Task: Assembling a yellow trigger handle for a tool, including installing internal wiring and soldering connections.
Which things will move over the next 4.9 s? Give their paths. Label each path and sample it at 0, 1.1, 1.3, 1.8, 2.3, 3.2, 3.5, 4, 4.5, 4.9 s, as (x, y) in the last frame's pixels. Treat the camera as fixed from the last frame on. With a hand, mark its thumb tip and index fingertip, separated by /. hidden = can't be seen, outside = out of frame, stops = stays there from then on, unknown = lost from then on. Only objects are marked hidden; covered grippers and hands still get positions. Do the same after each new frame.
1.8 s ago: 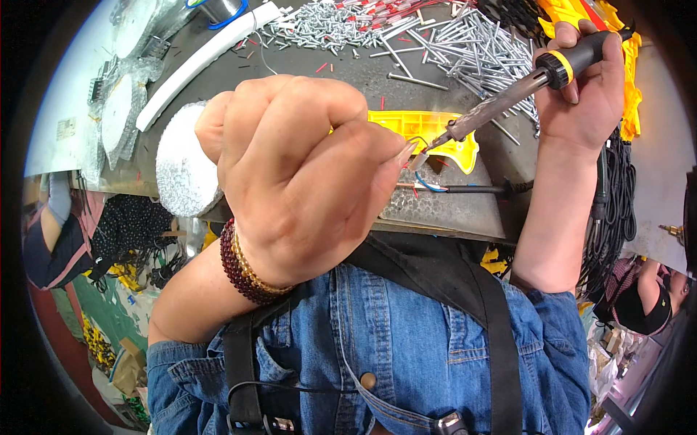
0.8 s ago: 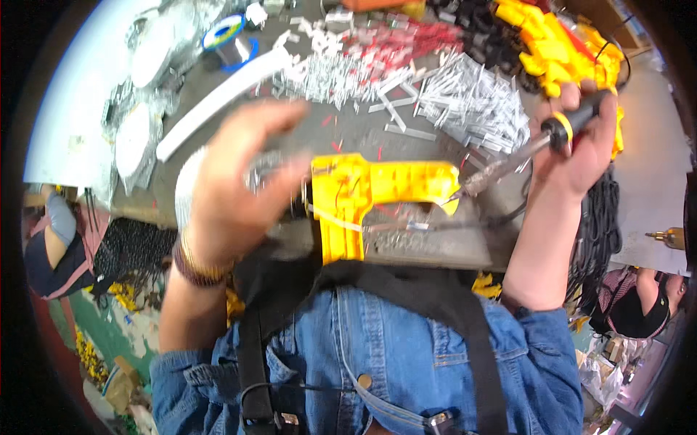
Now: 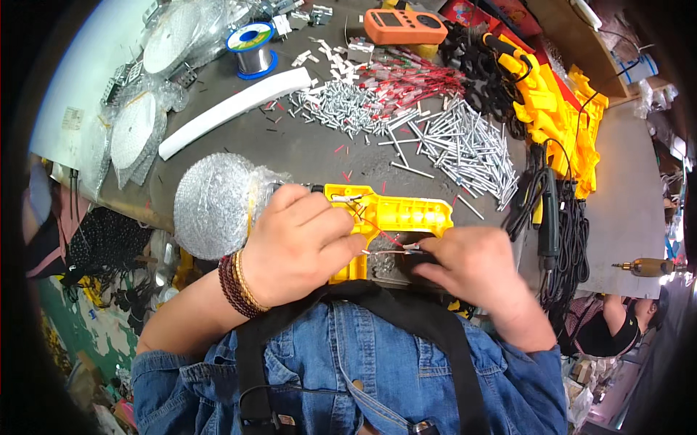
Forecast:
yellow-handled tool with bubble-wrapped head: (346, 209) (346, 208) (347, 208) (348, 209) (350, 210) (333, 206) (334, 205) (370, 232) (364, 217) (321, 295)
black power cord: (423, 247) (425, 243) (427, 242) (430, 241) (442, 234) (463, 222) (463, 222) (465, 236) stops
left hand: (342, 254)/(355, 244) (348, 252)/(351, 243) (349, 251)/(349, 244) (348, 249)/(349, 242) (337, 247)/(347, 239) (297, 241)/(313, 177) (288, 243)/(302, 174) (307, 266)/(316, 199) (326, 254)/(330, 176) (363, 235)/(374, 194)
right hand: (426, 264)/(434, 252) (388, 249)/(396, 238) (390, 245)/(399, 236) (389, 250)/(393, 238) (448, 206)/(441, 188) (349, 249)/(341, 231) (360, 250)/(357, 233) (457, 254)/(493, 214) (369, 53)/(362, 40) (456, 192)/(435, 146)

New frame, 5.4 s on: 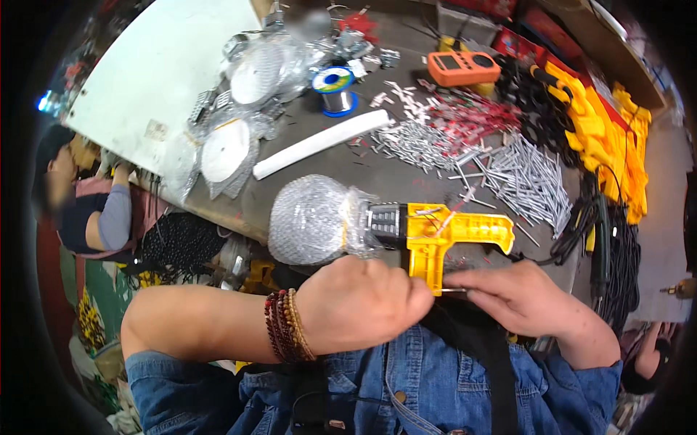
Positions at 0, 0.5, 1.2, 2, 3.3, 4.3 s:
left hand: (395, 300)/(392, 295) (364, 262)/(378, 204) (364, 263)/(379, 199) (367, 263)/(379, 199) (369, 253)/(396, 235) (405, 279)/(412, 268)
right hand: (471, 305)/(451, 286) (520, 274)/(505, 247) (472, 297)/(461, 264) (478, 276)/(457, 268) (434, 258)/(432, 248) (446, 316)/(450, 282)

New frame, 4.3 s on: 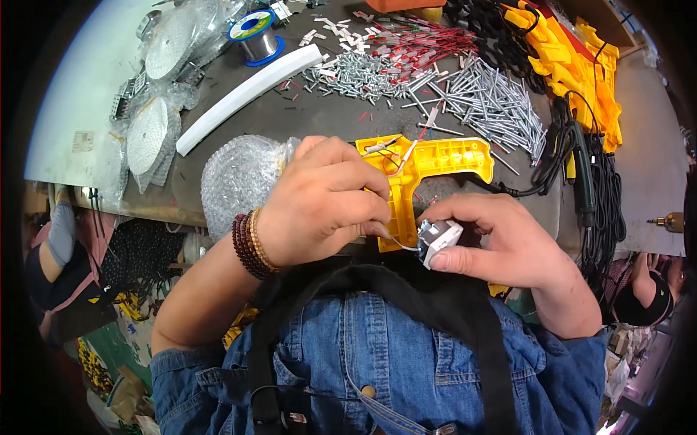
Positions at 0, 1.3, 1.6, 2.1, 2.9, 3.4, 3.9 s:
soldering iron with black and yellow handle: outside outside outside outside (557, 4) (538, 115) (497, 133)
yellow-handled tool with bubble-wrapped head: (381, 165) (377, 152) (379, 154) stops
small metal and white ceramic thermostat: (438, 241) (397, 205) (398, 209) (398, 197) stops
left hand: (372, 232)/(377, 217) (374, 233)/(371, 215) (375, 233)/(374, 213) (404, 73)/(400, 63) (418, 76)/(412, 65) (335, 110)/(340, 102) (329, 225)/(327, 211)
right hand: (433, 272)/(429, 227) (414, 234)/(413, 217) (415, 235)/(412, 219) (438, 229)/(424, 210) (562, 4)/outside (608, 93)/(582, 75) (592, 99)/(547, 76)

